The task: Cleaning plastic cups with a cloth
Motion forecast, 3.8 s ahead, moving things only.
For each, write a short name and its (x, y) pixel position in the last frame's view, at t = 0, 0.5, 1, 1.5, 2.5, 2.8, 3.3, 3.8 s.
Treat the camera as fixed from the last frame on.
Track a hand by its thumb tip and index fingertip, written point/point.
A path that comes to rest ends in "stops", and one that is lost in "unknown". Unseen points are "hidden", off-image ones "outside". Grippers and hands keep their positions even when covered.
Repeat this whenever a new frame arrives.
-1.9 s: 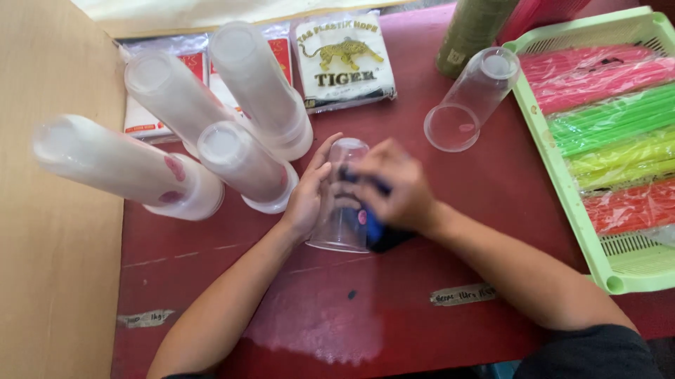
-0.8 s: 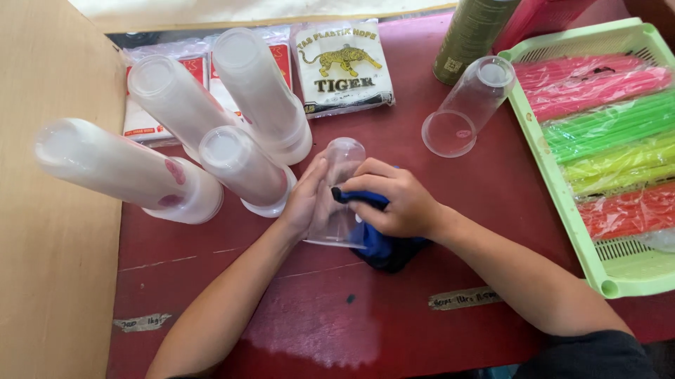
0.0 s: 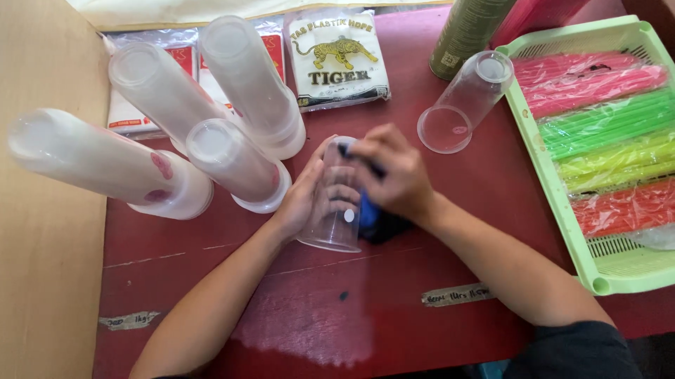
clear plastic cup with pink sticker: (334, 196) (338, 197) (337, 195) (338, 192) (337, 176) (337, 173) (337, 178) (338, 187)
blue and black cloth: (376, 206) (377, 205) (364, 239) (366, 229) (375, 222) (375, 217) (383, 210) (374, 217)
left hand: (321, 162)/(333, 139) (322, 164)/(332, 139) (324, 167)/(333, 149) (323, 167)/(337, 152) (321, 157)/(332, 139) (319, 153)/(329, 134) (323, 166)/(337, 144) (322, 163)/(335, 143)
right hand: (356, 158)/(350, 150) (360, 153)/(357, 144) (332, 230)/(324, 219) (335, 217)/(324, 210) (347, 186)/(339, 178) (348, 179)/(341, 168) (357, 163)/(350, 157) (340, 180)/(332, 172)

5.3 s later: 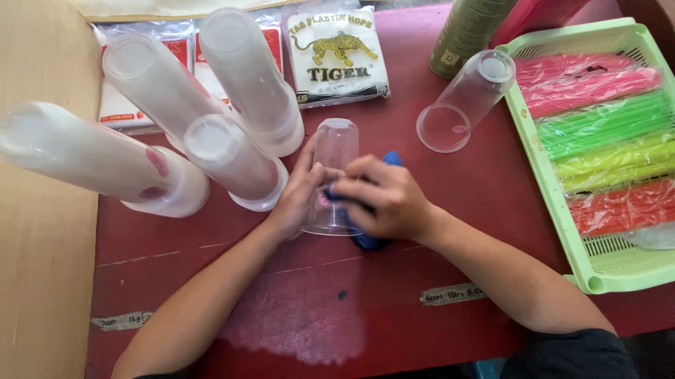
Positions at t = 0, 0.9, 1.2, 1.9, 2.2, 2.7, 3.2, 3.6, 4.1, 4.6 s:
blue and black cloth: (367, 216) (372, 233) (378, 216) (379, 213) (382, 207) (380, 207) (383, 218) (377, 223) (378, 227) (383, 199)
left hand: (319, 167)/(318, 134) (322, 165)/(326, 135) (333, 176)/(332, 135) (334, 177)/(328, 129) (344, 188)/(334, 137) (328, 164)/(339, 138) (324, 164)/(331, 134) (320, 165)/(331, 140) (325, 165)/(328, 133) (340, 184)/(333, 137)
right hand: (344, 198)/(332, 190) (345, 215)/(326, 207) (349, 179)/(343, 174) (351, 173)/(345, 164) (356, 160)/(352, 151) (353, 158)/(342, 147) (344, 178)/(337, 168) (340, 198)/(329, 185) (333, 213)/(324, 205) (362, 142)/(359, 130)

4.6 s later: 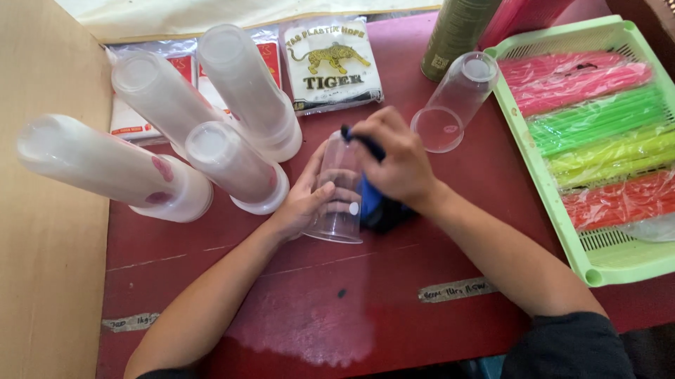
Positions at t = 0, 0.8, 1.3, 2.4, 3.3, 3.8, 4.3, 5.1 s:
clear plastic cup with pink sticker: (339, 188) (329, 177) (333, 184) (328, 192) (328, 189) (329, 190) (332, 192) (341, 205)
blue and black cloth: (376, 197) (376, 220) (378, 214) (371, 205) (371, 227) (369, 220) (365, 210) (380, 200)
left hand: (335, 185)/(329, 141) (316, 166)/(314, 140) (322, 176)/(331, 151) (315, 163)/(328, 146) (308, 159)/(332, 152) (312, 162)/(331, 146) (323, 171)/(335, 148) (365, 208)/(340, 139)
right hand: (354, 143)/(350, 131) (349, 178)/(344, 169) (344, 169)/(339, 159) (345, 156)/(338, 144) (329, 205)/(319, 196) (323, 206)/(315, 198) (345, 166)/(331, 154) (363, 141)/(354, 137)

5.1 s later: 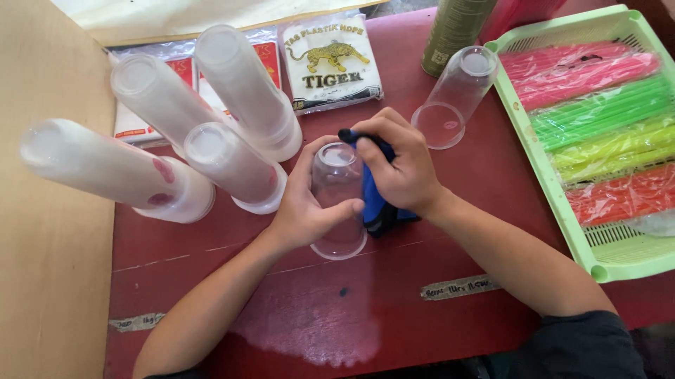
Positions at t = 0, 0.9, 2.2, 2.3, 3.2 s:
clear plastic cup with pink sticker: (339, 200) (338, 201) (330, 184) (333, 184) (337, 183)
left hand: (363, 203)/(337, 134) (347, 193)/(338, 140) (358, 195)/(338, 146) (352, 200)/(338, 152) (363, 196)/(344, 146)
right hand: (360, 136)/(350, 132) (363, 135)/(356, 128) (350, 171)/(341, 155) (354, 159)/(344, 152) (352, 155)/(342, 152)

